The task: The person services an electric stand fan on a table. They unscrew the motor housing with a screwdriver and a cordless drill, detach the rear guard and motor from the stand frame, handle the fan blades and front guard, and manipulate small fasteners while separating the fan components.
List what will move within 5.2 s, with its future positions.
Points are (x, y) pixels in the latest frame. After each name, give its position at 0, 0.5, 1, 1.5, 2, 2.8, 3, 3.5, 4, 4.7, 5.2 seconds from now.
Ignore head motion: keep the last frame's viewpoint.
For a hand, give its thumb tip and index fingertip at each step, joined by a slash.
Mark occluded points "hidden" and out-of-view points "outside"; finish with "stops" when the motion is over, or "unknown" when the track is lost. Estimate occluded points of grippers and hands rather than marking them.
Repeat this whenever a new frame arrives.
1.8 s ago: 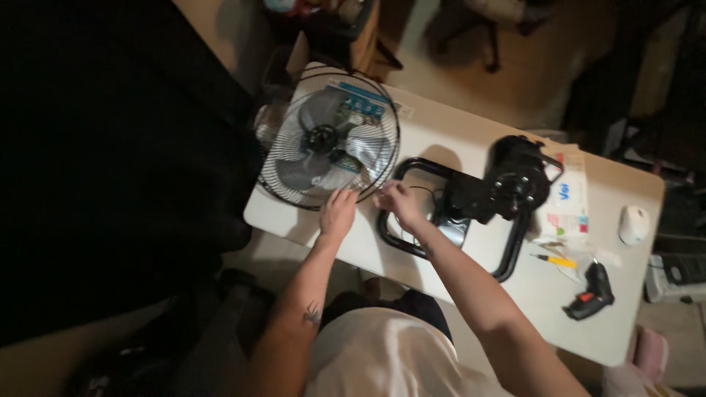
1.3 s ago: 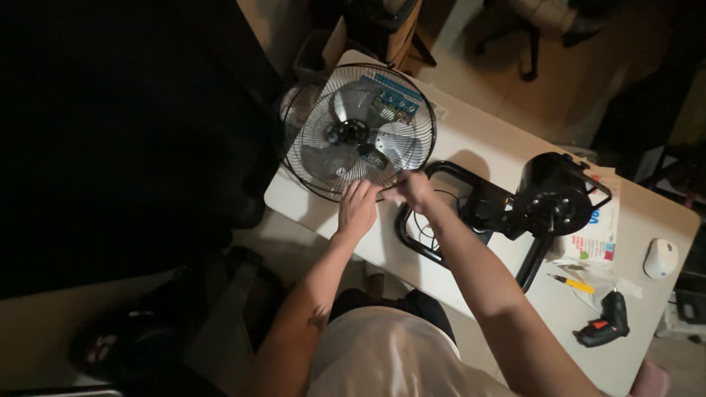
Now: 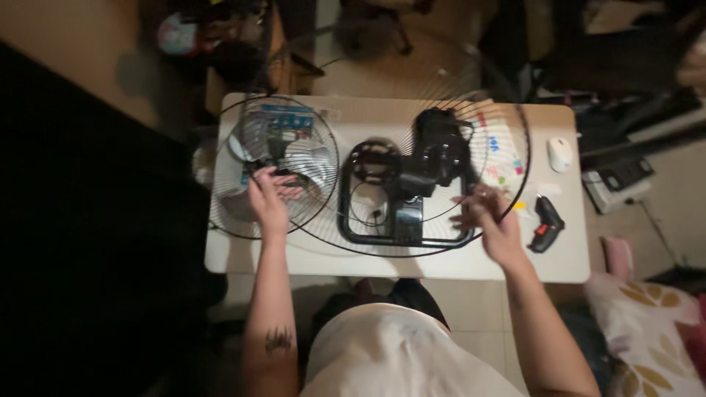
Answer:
black wire rear fan guard: (376, 161) (433, 157) (432, 159) (440, 164) (427, 166) (431, 160) (431, 161) (432, 159) (431, 156) (429, 158) (424, 157)
left hand: (261, 166)/(273, 160) (310, 154)/(319, 149) (318, 154)/(323, 151) (328, 120)/(333, 122) (327, 119)/(330, 121) (342, 98)/(340, 98) (347, 99)/(335, 87) (339, 100)/(334, 105) (341, 96)/(338, 98) (344, 93)/(340, 99) (349, 98)/(331, 74)
right hand: (477, 205)/(473, 188) (518, 202)/(526, 181) (517, 197)/(525, 179) (519, 200)/(522, 192) (499, 205)/(501, 195) (488, 201)/(490, 191) (486, 201)/(487, 193) (513, 187)/(509, 182) (507, 186)/(503, 184) (507, 191)/(503, 186) (500, 190)/(499, 185)

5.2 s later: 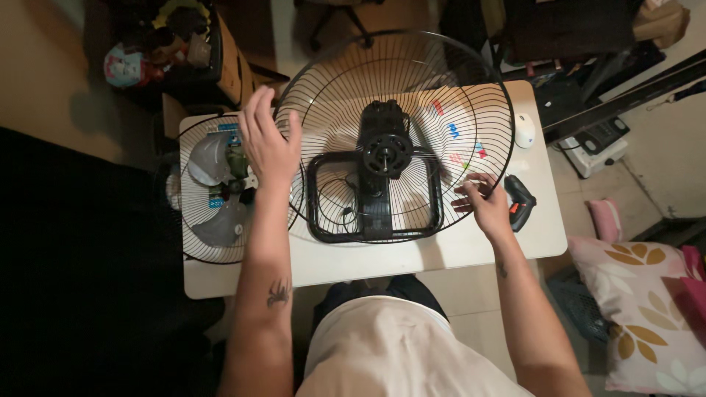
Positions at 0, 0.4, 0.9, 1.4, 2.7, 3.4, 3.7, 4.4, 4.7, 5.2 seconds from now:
black wire rear fan guard: (386, 156) (385, 157) (389, 157) (385, 156) (368, 169) (379, 173) (414, 169) (441, 161) (397, 161) (388, 157)
left hand: (293, 111)/(269, 91) (354, 162)/(349, 141) (375, 168)/(380, 158) (378, 170)/(382, 159) (337, 168)/(332, 157) (312, 178)/(303, 160) (305, 167)/(281, 141) (322, 180)/(336, 150) (284, 186)/(295, 153) (288, 161)/(301, 148)
right hand: (464, 178)/(464, 172) (461, 181)/(465, 172) (461, 181)/(460, 176) (457, 188)/(456, 184) (459, 193)/(458, 188) (476, 196)/(474, 191) (516, 193)/(513, 189) (507, 208)/(507, 202) (474, 208)/(474, 201) (457, 191)/(459, 184)

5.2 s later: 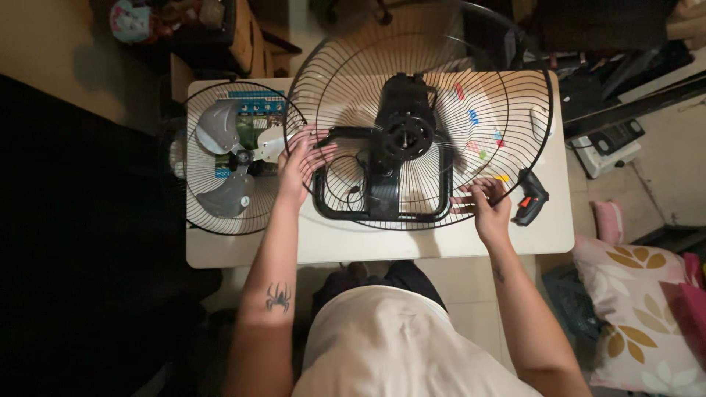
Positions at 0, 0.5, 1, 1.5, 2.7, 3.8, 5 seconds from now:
black wire rear fan guard: (406, 138) (404, 133) (403, 130) (403, 128) (403, 124) (419, 120) (419, 120)
small black plastic lock nut: (256, 169) (256, 169) (256, 169) (256, 169) (256, 169) (254, 168) (300, 174)
left hand: (302, 134)/(316, 121) (300, 121)/(313, 110) (299, 112)/(300, 108) (301, 110)/(305, 105) (401, 140)/(397, 136) (257, 163)/(250, 156) (308, 190)/(301, 174)
right hand: (472, 179)/(474, 172) (468, 170)/(472, 165) (468, 166)/(470, 160) (465, 166)/(467, 162) (404, 144)/(403, 116) (308, 211)/(304, 207) (303, 193)/(308, 166)

